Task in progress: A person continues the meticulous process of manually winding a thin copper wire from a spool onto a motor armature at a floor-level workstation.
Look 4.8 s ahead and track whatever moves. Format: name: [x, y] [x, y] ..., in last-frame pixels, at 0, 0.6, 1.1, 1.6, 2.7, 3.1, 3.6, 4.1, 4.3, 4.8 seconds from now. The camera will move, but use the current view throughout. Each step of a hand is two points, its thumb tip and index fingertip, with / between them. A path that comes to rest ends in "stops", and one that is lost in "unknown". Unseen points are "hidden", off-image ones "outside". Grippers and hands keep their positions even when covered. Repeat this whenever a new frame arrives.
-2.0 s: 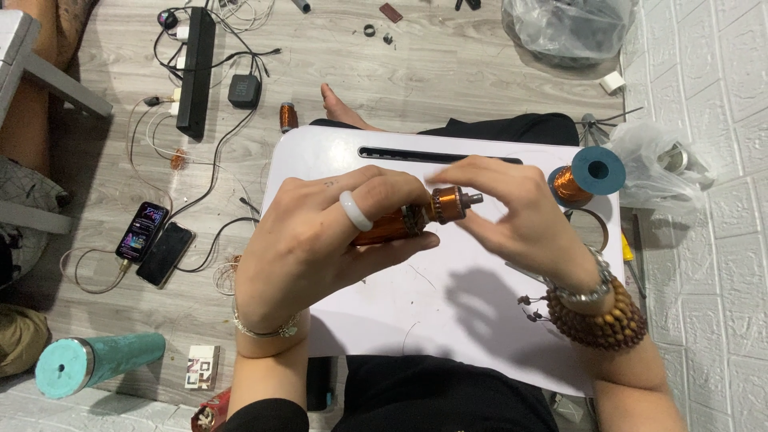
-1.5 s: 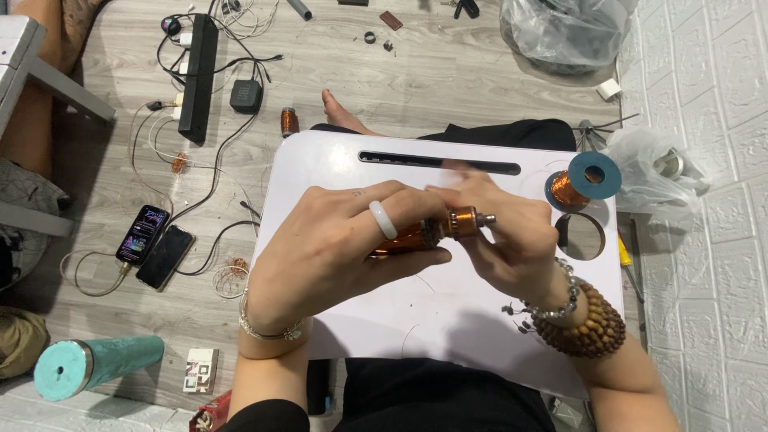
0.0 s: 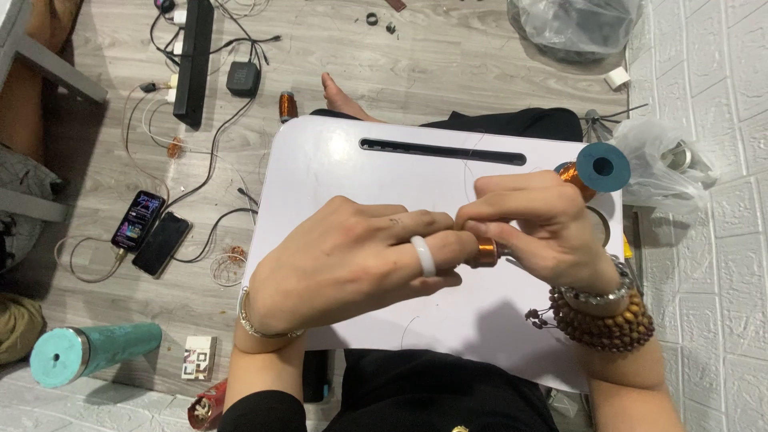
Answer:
copper-wound motor armature: [478, 252] [413, 196] [383, 174] [426, 178] [448, 169] [457, 206] [453, 186] [446, 196] [471, 241] [474, 227]
thin copper wire strand: [466, 198] [518, 183] [494, 165] [488, 200] [499, 193] [494, 195] [489, 198] [508, 205] [508, 208] [538, 240]
left hand: [447, 269]/[467, 243] [439, 228]/[425, 173] [413, 208]/[390, 144] [461, 216]/[444, 155] [478, 201]/[464, 152] [482, 244]/[474, 184] [480, 218]/[469, 164] [471, 213]/[468, 195] [493, 265]/[488, 235] [495, 249]/[489, 223]
right hand: [471, 220]/[458, 230] [480, 230]/[509, 140] [512, 173]/[513, 161] [495, 200]/[491, 198] [475, 215]/[506, 205] [493, 206]/[483, 175] [505, 197]/[505, 203] [528, 196]/[523, 196] [528, 174]/[520, 177] [566, 217]/[564, 218]

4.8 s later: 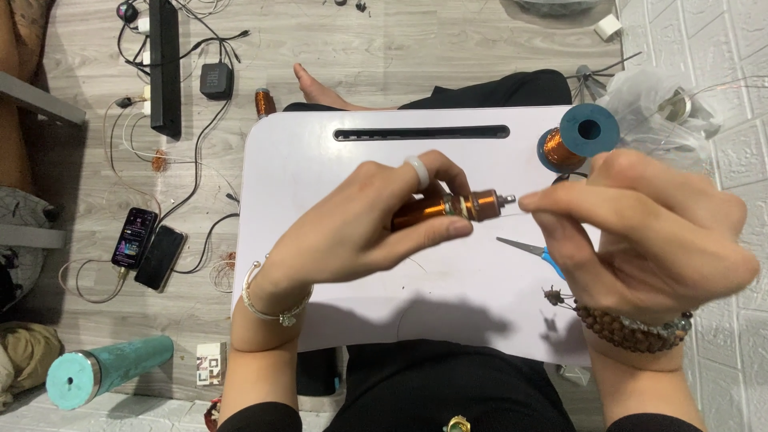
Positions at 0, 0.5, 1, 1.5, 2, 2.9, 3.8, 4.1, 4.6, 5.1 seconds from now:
copper-wound motor armature: [444, 208] [439, 195] [449, 233] [457, 273] [494, 275] [486, 258] [493, 269] [498, 274] [467, 243] [432, 242]
thin copper wire strand: [510, 215] [494, 229] [512, 234] [492, 218] [498, 223] [493, 219] [505, 228] [503, 230] [495, 150] [488, 150]
left hand: [466, 229]/[460, 202] [449, 204]/[451, 199] [467, 252]/[460, 233] [473, 297]/[453, 260] [488, 272]/[456, 263] [484, 277]/[463, 231] [493, 272]/[458, 260] [491, 272]/[464, 263] [418, 238]/[444, 223] [403, 224]/[471, 238]
right hand: [537, 187]/[535, 188] [536, 236]/[531, 237] [539, 219]/[530, 211] [506, 174]/[501, 172] [508, 179]/[505, 183] [497, 191]/[494, 193] [512, 199]/[505, 194] [505, 205]/[500, 199] [479, 230]/[478, 205] [479, 219]/[474, 209]

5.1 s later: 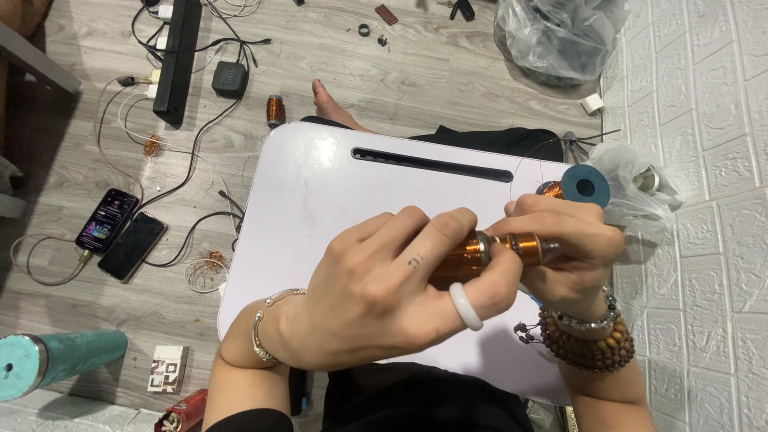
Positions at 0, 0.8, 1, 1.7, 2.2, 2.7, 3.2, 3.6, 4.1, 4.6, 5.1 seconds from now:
copper-wound motor armature: [475, 251] [487, 192] [478, 194] [499, 229] [482, 244] [497, 260] [500, 260] [499, 273] [487, 222] [411, 202] [406, 223]
thin copper wire strand: [512, 182] [479, 215] [481, 216] [502, 233] [501, 234] [500, 242] [490, 197] [493, 183] [510, 249] [511, 190] [477, 182]
left hand: [451, 231]/[511, 251] [476, 197]/[478, 183] [467, 215]/[466, 188] [480, 214]/[476, 220] [475, 259]/[475, 231] [475, 239]/[469, 242] [459, 248]/[487, 237] [475, 267]/[471, 257] [470, 245]/[467, 216] [439, 231]/[435, 184] [433, 251]/[431, 205]
right hand: [497, 242]/[492, 233] [497, 212]/[496, 215] [503, 216]/[496, 218] [517, 228]/[508, 226] [518, 227]/[511, 227] [512, 234]/[505, 240] [497, 229]/[489, 239] [499, 219]/[494, 224] [543, 237]/[539, 240] [548, 181]/[538, 187] [522, 163]/[513, 167]

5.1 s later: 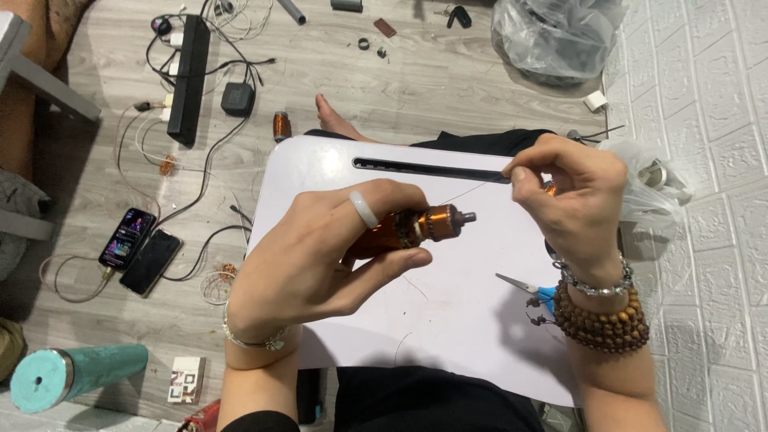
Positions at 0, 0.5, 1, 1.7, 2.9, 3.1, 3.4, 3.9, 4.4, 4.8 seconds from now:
copper-wound motor armature: [398, 230] [422, 246] [442, 260] [473, 281] [458, 226] [435, 197] [395, 239] [424, 237] [426, 264] [430, 268]
thin copper wire strand: [474, 187] [485, 208] [498, 234] [500, 249] [517, 226] [492, 227] [470, 197] [461, 217] [451, 237] [467, 220]
left hand: [426, 257]/[422, 212] [439, 275]/[442, 227] [451, 286]/[447, 250] [462, 292]/[441, 274] [442, 248]/[439, 219] [426, 223]/[417, 197] [415, 259]/[408, 215] [438, 261]/[438, 215] [435, 284]/[432, 247] [435, 291]/[425, 255]
right hand: [517, 167]/[508, 171] [467, 240]/[451, 229] [527, 204]/[517, 207] [520, 216]/[517, 216] [561, 209]/[555, 214] [558, 227]/[550, 223] [519, 174]/[514, 176] [474, 248]/[453, 211] [461, 221]/[455, 226] [490, 189]/[480, 197]

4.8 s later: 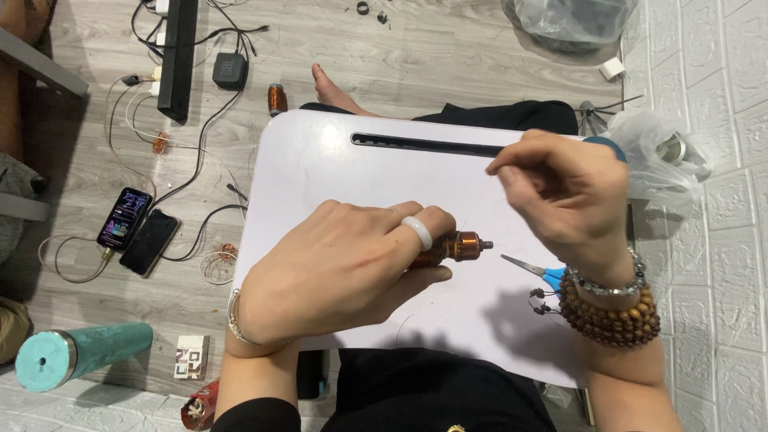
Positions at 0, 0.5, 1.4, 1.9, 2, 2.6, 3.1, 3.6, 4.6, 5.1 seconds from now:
copper-wound motor armature: [437, 250] [430, 231] [443, 238] [462, 257] [470, 271] [488, 285] [476, 234] [422, 191] [465, 201] [490, 245]
thin copper wire strand: [478, 198] [509, 241] [504, 279] [523, 261] [528, 257] [492, 229] [470, 202] [475, 201] [488, 198] [489, 225]
left hand: [442, 274]/[431, 236] [435, 252]/[408, 229] [445, 245]/[431, 238] [459, 271]/[430, 265] [467, 284]/[432, 277] [483, 293]/[453, 270] [458, 241]/[455, 221] [441, 215]/[425, 170] [454, 224]/[448, 191] [450, 243]/[465, 237]
right hand: [503, 163]/[493, 172] [562, 224]/[553, 223] [571, 284]/[562, 280] [585, 254]/[567, 247] [569, 226]/[561, 225] [501, 186]/[495, 188] [475, 188]/[471, 192] [474, 182]/[468, 172] [506, 191]/[501, 193] [501, 207]/[497, 211]

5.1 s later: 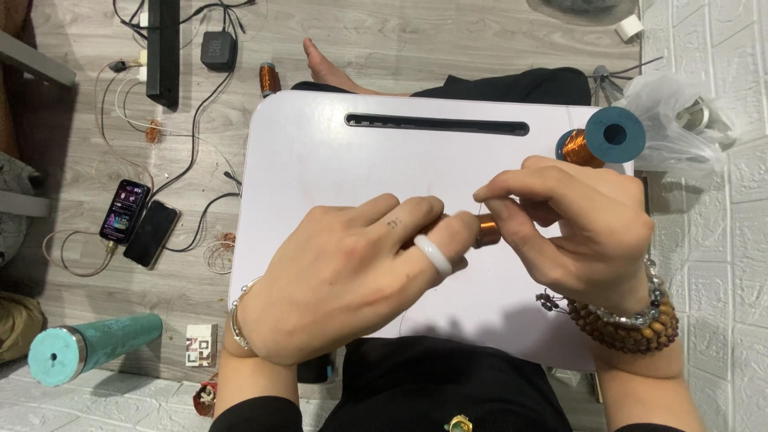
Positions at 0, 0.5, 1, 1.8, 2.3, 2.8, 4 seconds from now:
copper-wound motor armature: [480, 230] [478, 244] [452, 196] [451, 181] [474, 215] [444, 235] [450, 244]
thin copper wire strand: [479, 208] [470, 215] [468, 209] [466, 200] [479, 205] [479, 219] [485, 226]
left hand: [437, 229]/[452, 223] [459, 254]/[466, 232] [445, 223]/[435, 184] [452, 199]/[435, 167] [434, 208]/[452, 208] [432, 229]/[471, 229] [437, 242]/[481, 252]
right hand: [492, 188]/[488, 192] [480, 195]/[471, 197] [474, 196]/[461, 185] [488, 197]/[482, 200] [499, 207]/[493, 196] [494, 212]/[497, 205] [501, 221]/[498, 211]

